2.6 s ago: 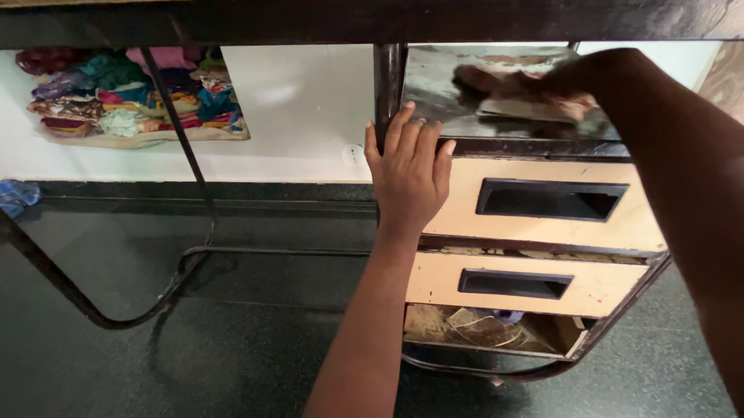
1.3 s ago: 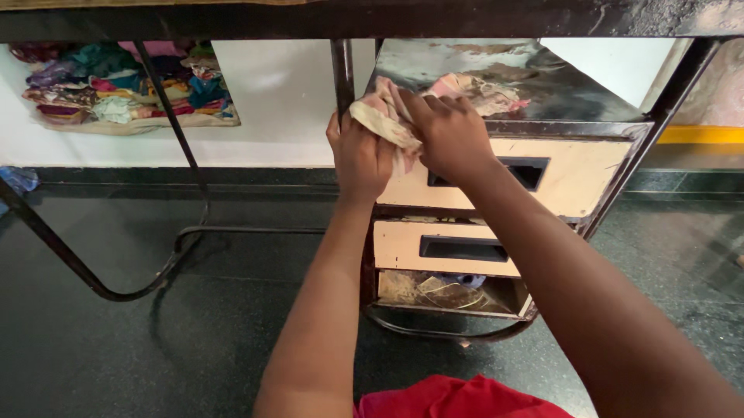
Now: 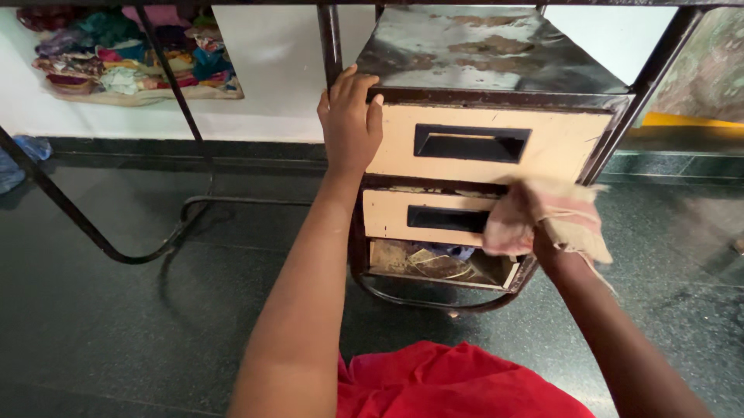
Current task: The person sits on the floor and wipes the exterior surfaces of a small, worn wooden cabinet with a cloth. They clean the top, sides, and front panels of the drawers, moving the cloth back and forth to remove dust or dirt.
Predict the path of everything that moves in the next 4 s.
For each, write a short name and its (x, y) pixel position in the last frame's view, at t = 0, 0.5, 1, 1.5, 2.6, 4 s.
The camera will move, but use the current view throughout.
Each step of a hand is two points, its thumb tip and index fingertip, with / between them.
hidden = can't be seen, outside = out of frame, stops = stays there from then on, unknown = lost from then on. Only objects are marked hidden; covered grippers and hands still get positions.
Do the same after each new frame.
pink and cream checked cloth: (544, 218) (548, 139) (663, 13) (489, 24) (620, 35) (267, 14)
left hand: (377, 99)/(374, 81) (502, 116)/(495, 72) (581, 175)/(596, 115) (471, 122)/(461, 37) (550, 136)/(557, 50) (282, 124)/(238, 70)
right hand: (527, 205)/(522, 196) (593, 96)/(622, 79) (691, 25)/outside (460, 50)/(459, 5) (606, 40)/outside (244, 60)/(187, 1)

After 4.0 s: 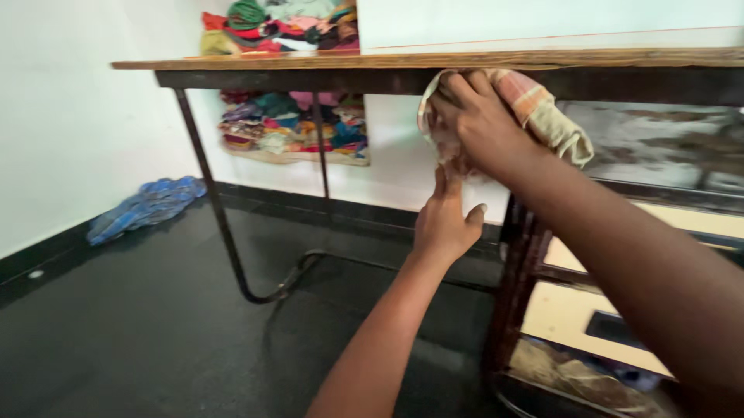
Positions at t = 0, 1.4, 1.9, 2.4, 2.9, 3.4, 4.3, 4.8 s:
pink and cream checked cloth: (502, 110) (507, 126) (686, 136) outside outside outside (499, 131) (516, 129)
left hand: (478, 209)/(448, 154) (436, 222)/(412, 160) (601, 189)/(600, 100) (740, 191)/outside outside outside (433, 183)/(413, 121) (461, 168)/(427, 103)
right hand: (461, 147)/(433, 95) (477, 150)/(485, 98) (655, 163)/(670, 103) outside outside outside (525, 156)/(493, 120) (549, 140)/(529, 117)

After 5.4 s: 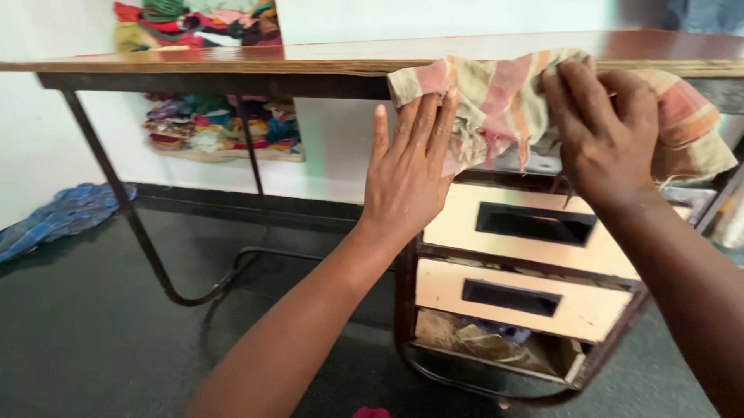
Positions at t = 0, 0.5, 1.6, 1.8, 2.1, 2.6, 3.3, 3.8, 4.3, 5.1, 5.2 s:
pink and cream checked cloth: (552, 110) outside (607, 137) (555, 130) (491, 120) (426, 129) (437, 156) (443, 166) (428, 254) (511, 185) (532, 189)
left hand: (442, 167)/(447, 95) (640, 147)/(706, 97) (464, 148)/(506, 97) (421, 145)/(458, 92) (380, 141)/(406, 84) (388, 158)/(380, 102) (394, 183)/(379, 144) (396, 181)/(392, 142) (396, 259)/(403, 226) (461, 205)/(477, 165) (479, 206)/(498, 166)
right hand: (566, 103)/(555, 72) outside (597, 150)/(627, 102) (558, 137)/(570, 100) (500, 130)/(504, 99) (413, 148)/(397, 117) (414, 179)/(392, 160) (416, 183)/(407, 162) (405, 266)/(401, 251) (485, 203)/(478, 192) (503, 205)/(497, 195)

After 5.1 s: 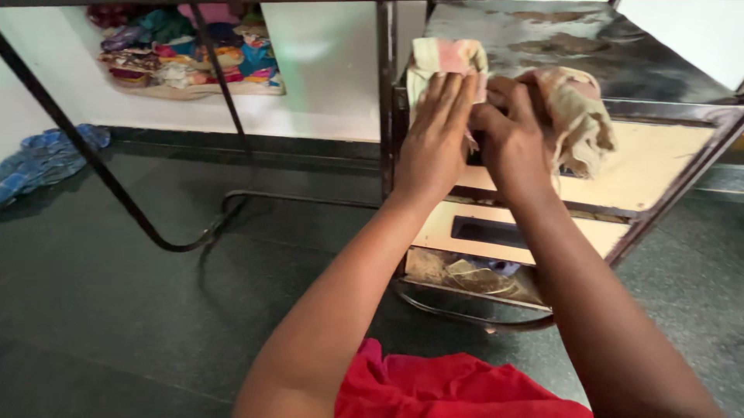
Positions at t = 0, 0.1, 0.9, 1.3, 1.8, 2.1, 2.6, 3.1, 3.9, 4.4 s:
pink and cream checked cloth: (511, 95) (536, 99) (687, 126) (653, 190) (652, 197) (632, 132) (491, 117) (449, 171) (633, 228) (514, 208)
left hand: (453, 124)/(471, 73) (474, 124)/(496, 73) (657, 152)/(699, 106) (609, 212)/(654, 174) (583, 200)/(620, 162) (573, 161)/(582, 105) (454, 151)/(445, 103) (422, 200)/(414, 162) (584, 269)/(602, 214) (455, 240)/(472, 190)
right hand: (481, 120)/(472, 107) (502, 122)/(494, 109) (655, 156)/(663, 136) (620, 215)/(624, 198) (614, 204)/(621, 197) (631, 139)/(615, 132) (480, 127)/(468, 109) (442, 182)/(433, 167) (639, 223)/(642, 217) (528, 208)/(521, 192)

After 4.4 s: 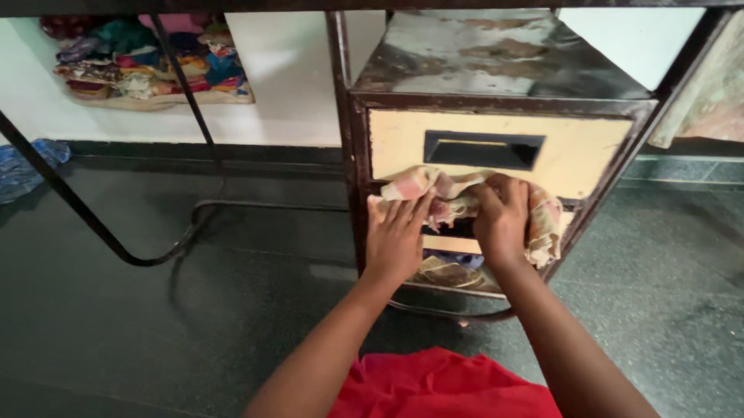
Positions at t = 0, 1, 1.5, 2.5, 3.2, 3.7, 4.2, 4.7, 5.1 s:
pink and cream checked cloth: (471, 203) (392, 136) (433, 188) (607, 141) (409, 110) (389, 157) (439, 192) (546, 201) (609, 150)
left hand: (420, 236)/(431, 188) (381, 173)/(357, 124) (422, 225)/(407, 177) (549, 158)/(574, 112) (391, 147)/(380, 95) (381, 191)/(363, 156) (439, 226)/(419, 184) (532, 238)/(523, 188) (572, 191)/(572, 147)
right hand: (483, 202)/(475, 188) (383, 133)/(376, 114) (431, 189)/(426, 171) (618, 135)/(620, 136) (410, 105)/(402, 88) (382, 155)/(374, 140) (444, 194)/(438, 184) (557, 199)/(554, 186) (629, 143)/(624, 147)

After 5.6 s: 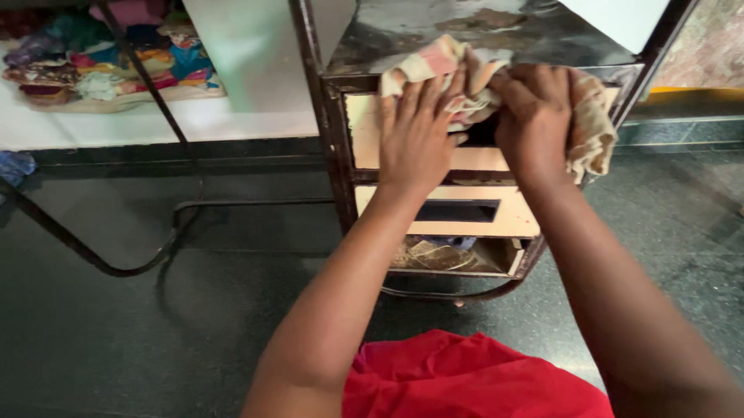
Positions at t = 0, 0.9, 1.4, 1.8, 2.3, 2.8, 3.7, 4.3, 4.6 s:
pink and cream checked cloth: (498, 95) (396, 192) (498, 200) (520, 203) (418, 202) (415, 187) (402, 198) (369, 238) (364, 229)
left hand: (455, 138)/(458, 72) (399, 226)/(368, 175) (482, 241)/(471, 186) (487, 230)/(493, 192) (396, 224)/(393, 190) (379, 225)/(360, 184) (394, 243)/(391, 213) (384, 276)/(373, 248) (391, 266)/(372, 232)
right hand: (515, 100)/(493, 81) (396, 195)/(387, 182) (504, 195)/(495, 185) (516, 195)/(516, 187) (413, 193)/(406, 181) (436, 184)/(432, 178) (415, 212)/(425, 183) (384, 255)/(372, 227) (385, 244)/(374, 212)

